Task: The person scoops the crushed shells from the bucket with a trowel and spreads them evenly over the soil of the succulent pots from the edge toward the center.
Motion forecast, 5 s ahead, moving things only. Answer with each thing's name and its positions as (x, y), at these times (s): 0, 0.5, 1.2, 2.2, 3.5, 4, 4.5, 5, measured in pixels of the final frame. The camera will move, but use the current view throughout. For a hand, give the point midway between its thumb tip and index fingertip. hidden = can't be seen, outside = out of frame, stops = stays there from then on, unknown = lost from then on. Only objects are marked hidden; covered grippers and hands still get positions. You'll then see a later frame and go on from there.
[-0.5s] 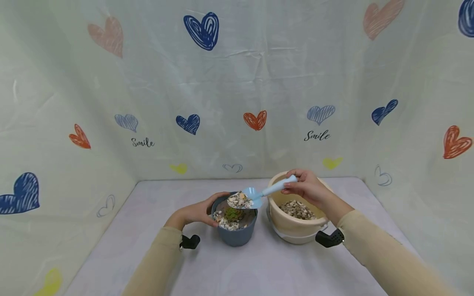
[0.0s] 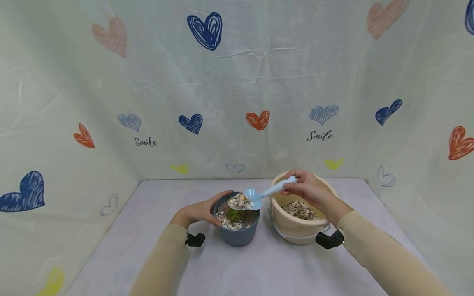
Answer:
light blue plastic trowel: (262, 194) (259, 195) (254, 199) (250, 200) (247, 198) stops
left hand: (226, 209) (226, 210) (227, 213) (229, 214) (230, 216) stops
right hand: (283, 185) (278, 186) (272, 186) (263, 184) (255, 178) (253, 176) stops

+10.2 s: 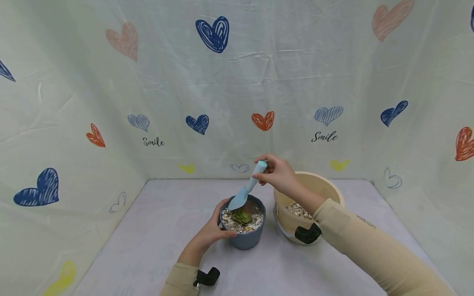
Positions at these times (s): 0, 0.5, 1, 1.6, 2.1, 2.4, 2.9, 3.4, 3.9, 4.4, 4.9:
light blue plastic trowel: (247, 190) (261, 182) (290, 177) (316, 186) (318, 190) (320, 192) (321, 198) (320, 206) (319, 206) (313, 208) (310, 207)
blue-gray pot with succulent: (244, 223) (244, 217) (243, 213) stops
left hand: (230, 216) (231, 210) (242, 199) (287, 194) (297, 199) stops
right hand: (252, 169) (272, 162) (309, 159) (340, 171) (331, 178) (328, 181) (328, 188) (325, 194) (324, 196) (317, 199) (319, 195)

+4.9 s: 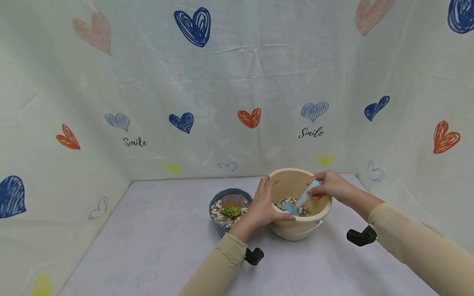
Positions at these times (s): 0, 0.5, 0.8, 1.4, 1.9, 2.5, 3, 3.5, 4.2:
light blue plastic trowel: (298, 204) (300, 200) (300, 198) (302, 195) (301, 192) (284, 185) (263, 190) (257, 193) (246, 196)
left hand: (285, 198) (285, 197) (285, 197) (284, 198) (271, 197) (225, 197) (218, 206) (221, 204) (217, 207)
right hand: (306, 191) (314, 186) (320, 186) (325, 187) (328, 186) (311, 176) (285, 181) (280, 184) (265, 185)

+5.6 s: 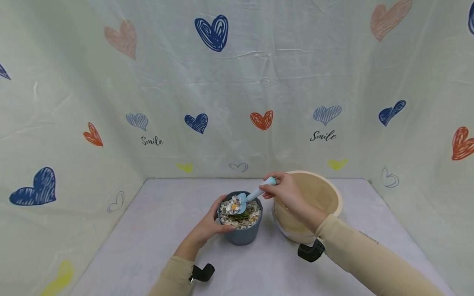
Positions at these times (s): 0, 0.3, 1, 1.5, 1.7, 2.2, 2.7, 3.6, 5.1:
light blue plastic trowel: (249, 198) (249, 198) (252, 195) (253, 194) (253, 194) (253, 194) (254, 195) (251, 192) (254, 189)
right hand: (260, 184) (260, 184) (261, 181) (262, 180) (261, 180) (263, 181) (263, 182) (258, 179) (263, 175)

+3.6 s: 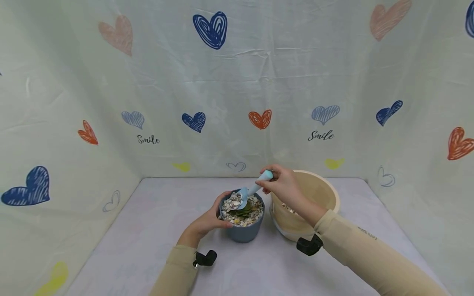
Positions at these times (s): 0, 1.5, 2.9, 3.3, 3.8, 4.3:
light blue plastic trowel: (250, 192) (253, 189) (260, 182) (277, 176) (311, 176) (320, 194)
left hand: (230, 209) (231, 212) (231, 212) (232, 208) (225, 200) (215, 196)
right hand: (256, 179) (261, 174) (265, 173) (290, 166) (328, 168) (329, 187)

